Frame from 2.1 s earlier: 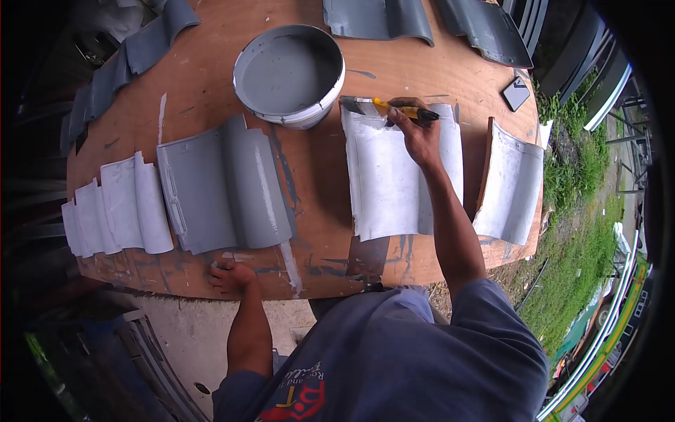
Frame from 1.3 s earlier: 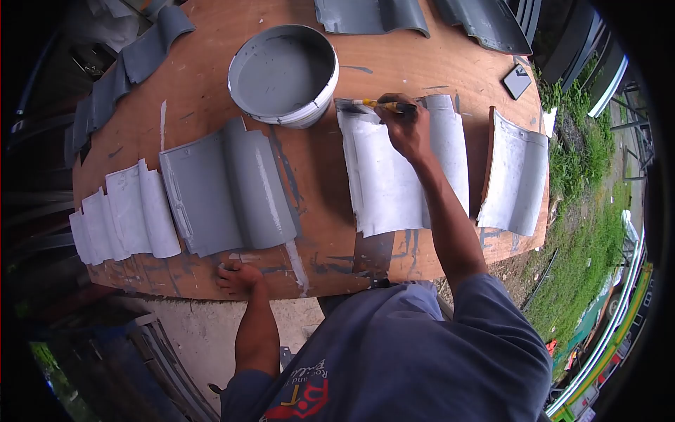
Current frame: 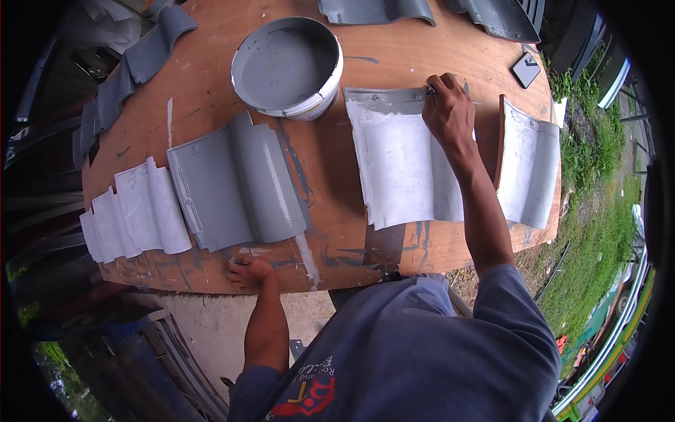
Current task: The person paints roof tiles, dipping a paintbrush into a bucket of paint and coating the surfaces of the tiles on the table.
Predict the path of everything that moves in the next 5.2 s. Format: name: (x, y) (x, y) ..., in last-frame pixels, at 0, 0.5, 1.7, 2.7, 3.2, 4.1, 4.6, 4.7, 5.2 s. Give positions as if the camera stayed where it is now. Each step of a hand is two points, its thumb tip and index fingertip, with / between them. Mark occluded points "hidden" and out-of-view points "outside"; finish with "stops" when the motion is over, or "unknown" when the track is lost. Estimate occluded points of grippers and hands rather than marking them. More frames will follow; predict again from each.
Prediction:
yellow-handled paintbrush: (430, 91) (414, 78) (364, 36) (446, 99) (429, 112) (412, 90) (416, 82) (415, 82) (418, 70)
right hand: (431, 88)/(431, 86) (415, 73)/(414, 74) (397, 16)/(377, 23) (448, 104)/(447, 95) (429, 123)/(434, 117) (413, 95)/(412, 88) (414, 83)/(410, 77) (415, 83)/(412, 76) (416, 75)/(413, 68)

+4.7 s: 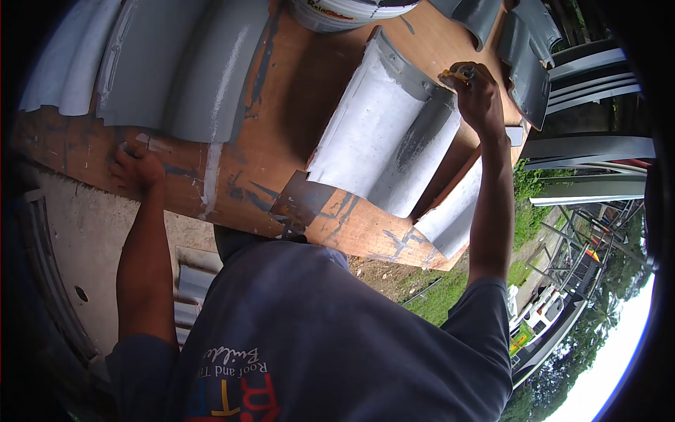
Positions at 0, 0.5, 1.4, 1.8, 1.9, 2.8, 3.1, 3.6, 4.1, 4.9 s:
yellow-handled paintbrush: (454, 76) (463, 70) (398, 142) (443, 80) (439, 86) (378, 196) (410, 143) (390, 174) (464, 103) (441, 144)
right hand: (453, 77)/(456, 70) (457, 73)/(460, 65) (392, 150)/(400, 147) (439, 83)/(442, 75) (437, 92)/(439, 83) (374, 199)/(382, 199) (413, 149)/(410, 138) (387, 180)/(392, 177) (463, 105)/(466, 99) (442, 145)/(446, 144)

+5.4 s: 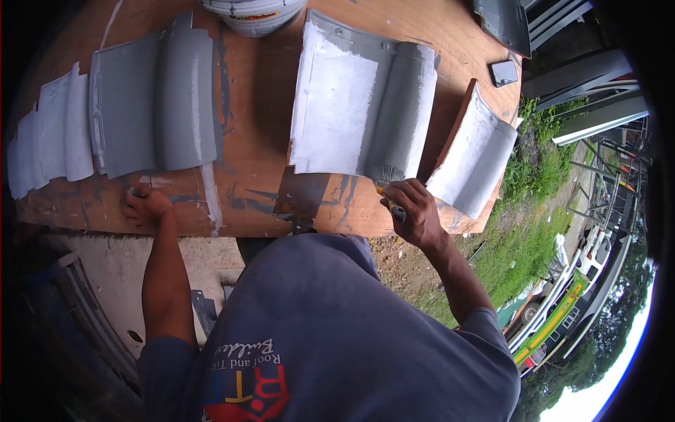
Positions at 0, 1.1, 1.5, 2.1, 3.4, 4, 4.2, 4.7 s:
yellow-handled paintbrush: (388, 194) (437, 211) (419, 215) (442, 215) (427, 209) (437, 216) (470, 209) (462, 122)
white curved roof tile partly painted gray: (363, 101) (363, 101) (363, 101) (363, 101) (361, 105) (354, 107) (343, 105) (344, 104)
left hand: (142, 190)/(128, 193) (136, 188)/(126, 194) (138, 190)/(128, 194) (139, 189)/(127, 194) (292, 120)/(293, 125) (291, 112)/(272, 119) (273, 107)/(257, 111) (294, 79)/(273, 79)
right hand: (389, 203)/(387, 192) (432, 208)/(440, 206) (411, 218)/(420, 212) (445, 211)/(444, 211) (439, 211)/(432, 201) (451, 220)/(443, 213) (480, 212)/(470, 207) (463, 124)/(461, 122)

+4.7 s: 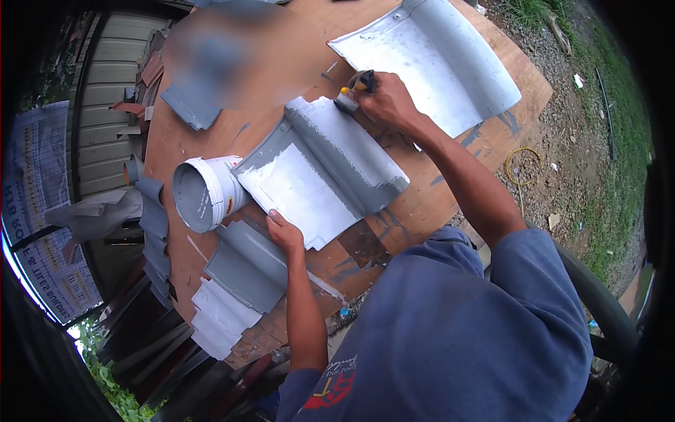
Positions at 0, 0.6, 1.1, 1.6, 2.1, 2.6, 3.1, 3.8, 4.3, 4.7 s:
yellow-handled paintbrush: (353, 91) (411, 145) (412, 158) (448, 178) (421, 156) (440, 180) (361, 99) (348, 76) (413, 150) (339, 85)
right hand: (352, 93)/(356, 89) (406, 140)/(416, 148) (419, 147)/(420, 159) (446, 171)/(449, 173) (421, 150)/(424, 155) (440, 171)/(444, 180) (359, 92)/(368, 98) (348, 83)/(357, 78) (408, 146)/(415, 137) (346, 90)/(342, 79)

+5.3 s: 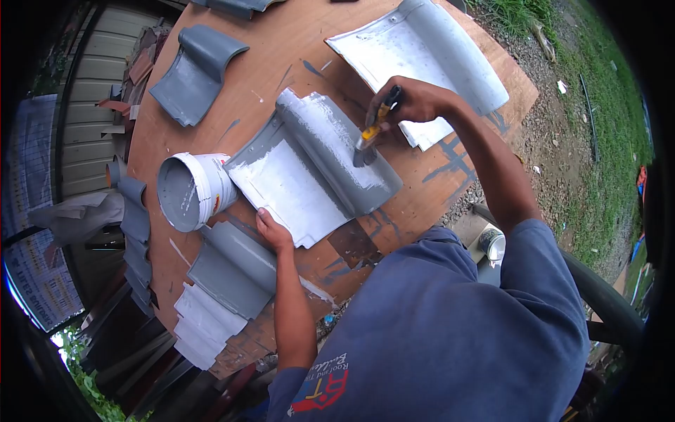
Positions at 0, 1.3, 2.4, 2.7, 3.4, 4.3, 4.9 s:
yellow-handled paintbrush: (374, 128) (376, 153) (370, 213) (303, 132) (341, 182) (362, 245) (376, 239)
right hand: (389, 134)/(373, 126) (387, 158)/(377, 150) (383, 211)/(365, 209) (307, 132)/(303, 125) (343, 189)/(339, 180) (368, 245)/(358, 240) (382, 241)/(376, 239)

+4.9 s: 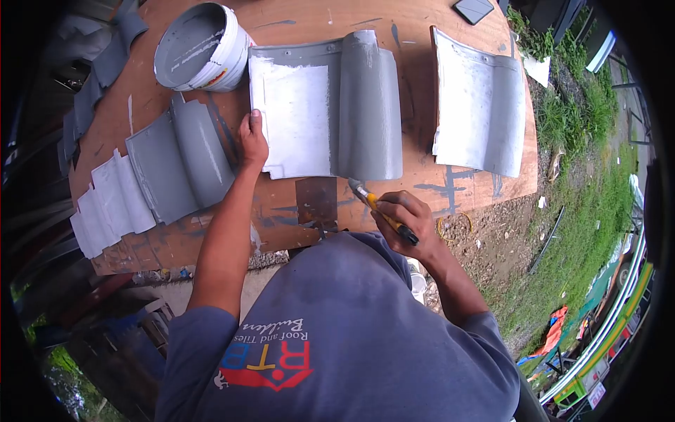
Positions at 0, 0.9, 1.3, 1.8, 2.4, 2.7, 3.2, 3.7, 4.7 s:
yellow-handled paintbrush: (378, 208) (380, 24) (384, 54) (366, 12) (346, 1) (338, 10) (329, 23) (378, 12) (367, 59)
right hand: (378, 213)/(380, 207) (382, 29)/(382, 20) (388, 58)/(385, 48) (363, 14)/(369, 10) (357, 9)/(356, 4) (343, 19)/(346, 12) (342, 30)/(344, 25) (374, 19)/(381, 15) (373, 63)/(366, 51)

